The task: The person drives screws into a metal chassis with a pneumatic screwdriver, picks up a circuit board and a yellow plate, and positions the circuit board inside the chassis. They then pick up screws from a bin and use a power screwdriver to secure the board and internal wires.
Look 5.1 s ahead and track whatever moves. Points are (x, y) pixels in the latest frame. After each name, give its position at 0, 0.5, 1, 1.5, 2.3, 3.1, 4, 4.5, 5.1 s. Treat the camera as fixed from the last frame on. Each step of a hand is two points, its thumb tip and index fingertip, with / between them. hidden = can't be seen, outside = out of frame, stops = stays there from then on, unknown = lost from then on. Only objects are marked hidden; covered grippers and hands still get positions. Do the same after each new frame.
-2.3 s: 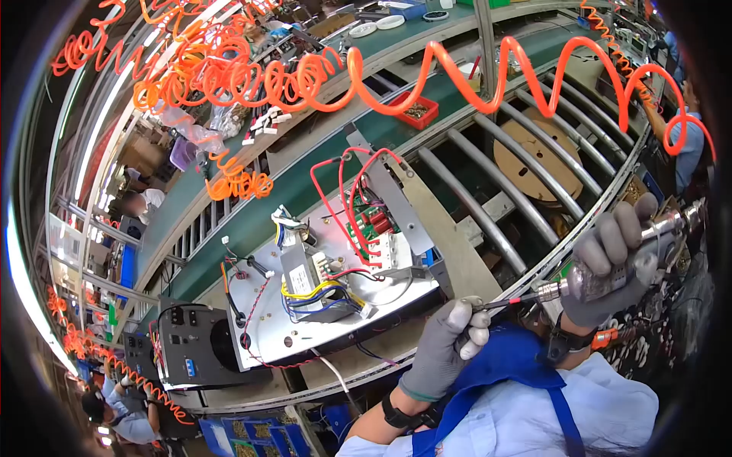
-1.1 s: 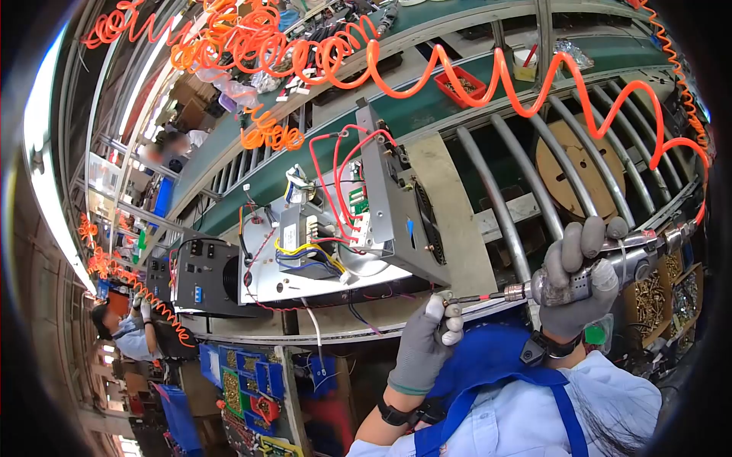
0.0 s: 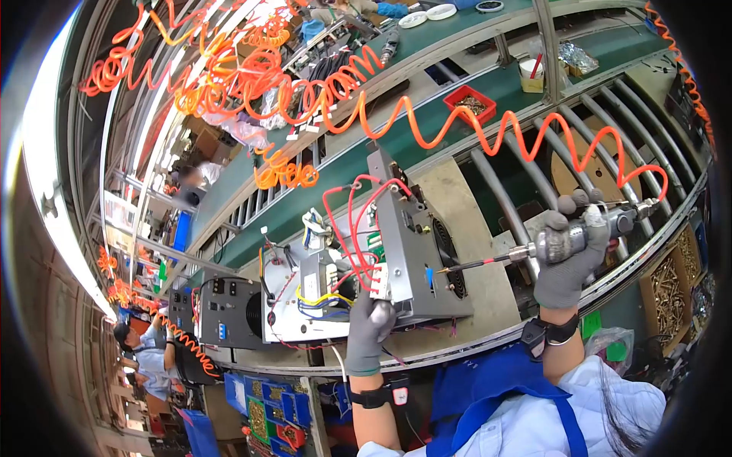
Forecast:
silver pneumatic screwdriver: (578, 236) (559, 217) (548, 207) (539, 203) (589, 313) (593, 333) (586, 286) (574, 257) (569, 260)
left hand: (380, 302)/(384, 281) (408, 304)/(387, 272) (413, 305)/(392, 269) (413, 306)/(389, 272) (451, 351)/(461, 339) (442, 347)/(459, 348) (431, 343)/(450, 341) (379, 284)/(375, 256) (396, 278)/(371, 269)
right hand: (594, 214)/(593, 192) (570, 195)/(570, 176) (550, 186)/(552, 171) (543, 183)/(543, 168) (600, 301)/(604, 259) (595, 331)/(602, 281) (601, 268)/(595, 237) (582, 240)/(582, 215) (576, 242)/(575, 220)

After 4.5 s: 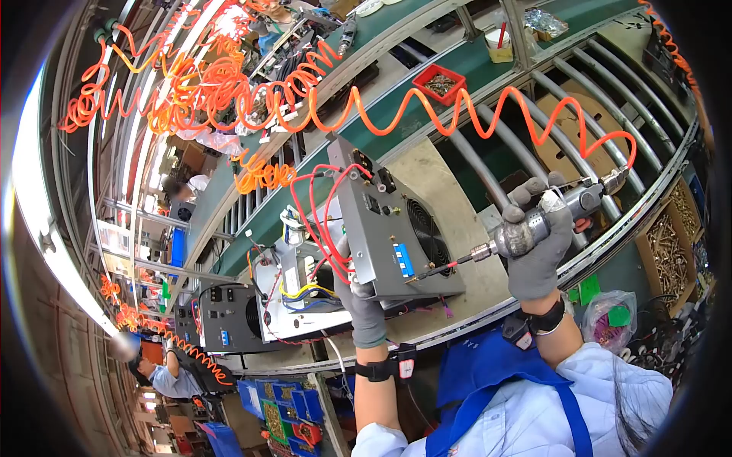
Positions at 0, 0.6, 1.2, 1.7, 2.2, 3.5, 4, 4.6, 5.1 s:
silver pneumatic screwdriver: (547, 221) (540, 224) (538, 214) (552, 204) (518, 171) (510, 177) (518, 180) (512, 182) (512, 171)
left hand: (348, 269)/(347, 243) (368, 262)/(343, 256) (351, 266)/(347, 254) (349, 274)/(340, 261) (357, 272)/(349, 258) (357, 271)/(351, 256) (363, 271)/(352, 256) (360, 273)/(350, 257) (359, 278)/(354, 253)
right hand: (552, 201)/(551, 175) (544, 203)/(543, 180) (538, 201)/(539, 178) (561, 189)/(551, 160) (520, 160)/(516, 137) (506, 160)/(509, 148) (520, 167)/(518, 147) (513, 165)/(503, 155) (508, 157)/(509, 143)

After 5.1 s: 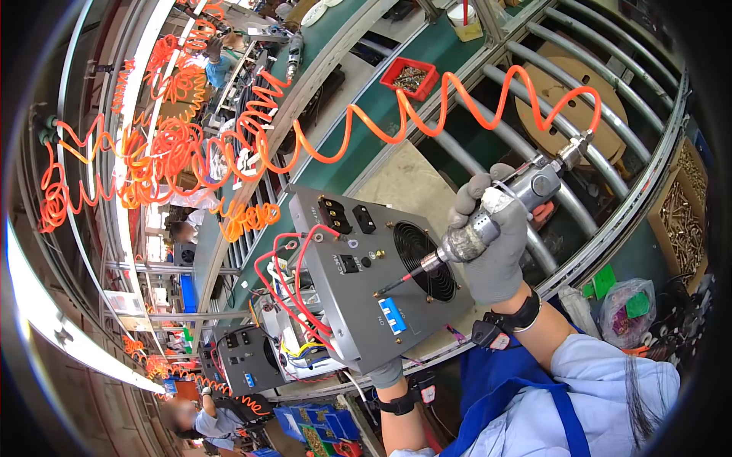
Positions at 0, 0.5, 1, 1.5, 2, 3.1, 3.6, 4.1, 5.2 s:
silver pneumatic screwdriver: (501, 211) (506, 214) (513, 229) (491, 288) (479, 310) hidden hidden hidden hidden
twisted red and black wire: hidden hidden (277, 354) (277, 354) (277, 354) (245, 398) (250, 367) (255, 343) (268, 343)
black sleeved cable with white connector: hidden hidden (274, 304) (274, 304) (274, 304) (219, 344) (238, 323) (254, 307) (258, 301)
black sleeved cable with orange and yellow wires: hidden hidden (262, 330) (262, 330) (262, 330) (270, 345) (275, 350) (280, 354) (280, 354)
left hand: (351, 335)/(343, 305) (345, 324)/(336, 306) (385, 376)/(348, 371) (335, 424)/(321, 420) (275, 387)/(259, 379) (260, 342)/(254, 338) (230, 333)/(231, 324) (229, 334)/(240, 328) (247, 338)/(249, 331)
right hand: (494, 197)/(494, 171) (501, 194)/(498, 168) (505, 212)/(501, 204) (490, 299)/(495, 275) (475, 327)/(490, 312) (204, 367)/(213, 368) (206, 388)/(211, 379) (256, 311)/(254, 303) (247, 345)/(255, 338)

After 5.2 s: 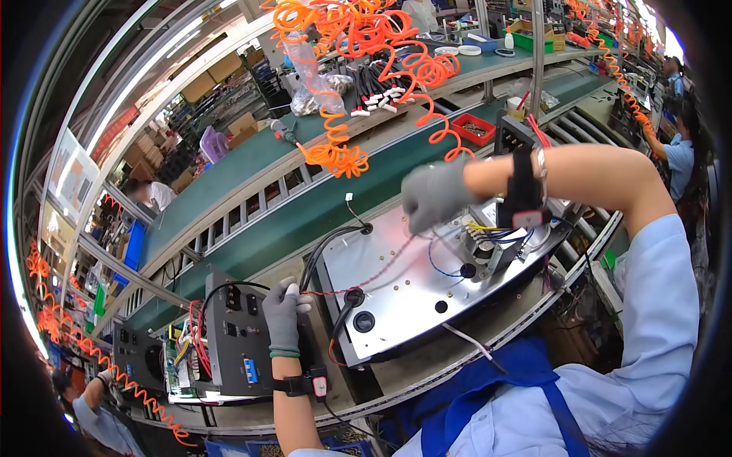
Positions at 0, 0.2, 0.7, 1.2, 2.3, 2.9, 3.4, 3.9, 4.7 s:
twisted red and black wire: (377, 275) (388, 256) (394, 273) (397, 268) (380, 252) (397, 240) hidden hidden hidden
black sleeved cable with white connector: (323, 243) (321, 243) (326, 238) (323, 237) (364, 249) (369, 242) hidden hidden hidden
left hand: (294, 286)/(295, 279) (293, 286)/(293, 280) (302, 281)/(302, 274) (292, 279)/(291, 272) (371, 279)/(347, 255) (375, 287)/(361, 259) (377, 293)/(359, 284) outside outside
right hand: (425, 225)/(438, 218) (449, 185)/(460, 193) (448, 267)/(451, 264) (475, 146)/(469, 110) (356, 222)/(367, 211) (312, 298)/(311, 291) (358, 269)/(348, 249) (334, 233)/(321, 220) outside

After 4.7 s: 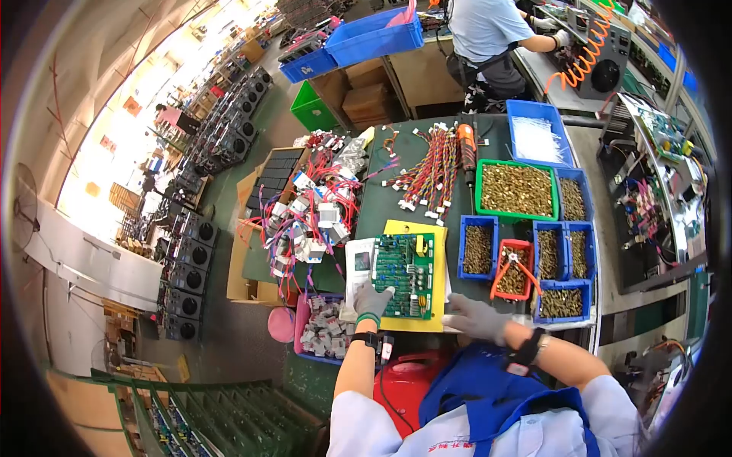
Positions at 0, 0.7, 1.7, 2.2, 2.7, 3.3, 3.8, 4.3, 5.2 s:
green circuit board: (404, 275) (410, 276) (443, 280) (458, 299) (472, 301) (543, 314) (575, 401) (579, 428) (603, 409)
yellow plate with holes: (432, 286) (432, 286) (402, 270) (404, 278) (396, 285) (531, 301) (553, 418) (575, 421) hidden
left hand: (392, 289)/(370, 281) (385, 279)/(380, 276) (402, 295)/(372, 276) (398, 324)/(360, 312) (372, 334)/(371, 327) (501, 386)/(510, 361) (632, 392)/(644, 351) (626, 407)/(638, 391) (659, 380)/(659, 379)
right hand: (445, 321)/(454, 300) (422, 298)/(437, 278) (439, 278)/(431, 283) (446, 300)/(440, 295) (461, 304)/(456, 299) (566, 330)/(564, 308) (597, 431)/(616, 410) outside/(608, 437) (623, 443)/(621, 423)

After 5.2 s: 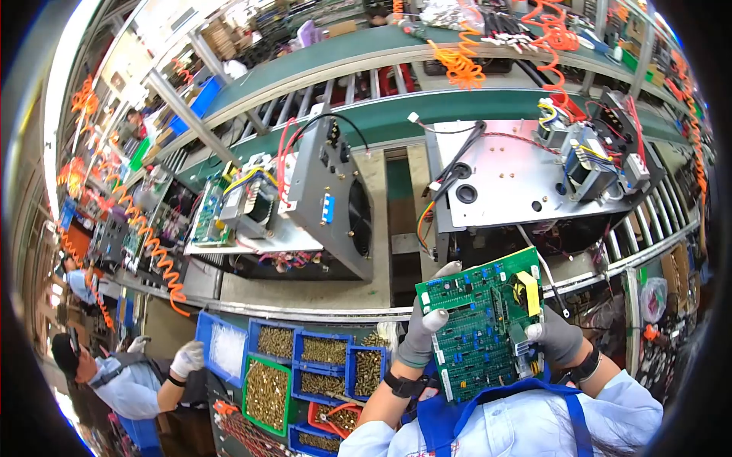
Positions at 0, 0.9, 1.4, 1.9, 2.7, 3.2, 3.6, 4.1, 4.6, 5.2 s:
green circuit board: (484, 326) (528, 150) (526, 160) (510, 155) (510, 156) (508, 164) (505, 164) (515, 149) (506, 158) (506, 157)
left hand: (447, 312)/(457, 266) (507, 267)/(490, 240) (521, 212)/(504, 202) (514, 210)/(518, 185) (522, 182)/(513, 182) (517, 198)/(519, 203) (515, 199)/(521, 208) (517, 215)/(471, 203) (498, 220)/(465, 203) (490, 216)/(475, 200)
right hand: (528, 331)/(505, 313) (568, 138)/(551, 147) (528, 98)/(525, 103) (512, 110)/(510, 116) (506, 117)/(501, 120) (508, 122)/(501, 122) (505, 119)/(502, 122) (539, 145)/(509, 130) (556, 188)/(532, 179) (554, 185)/(548, 178)

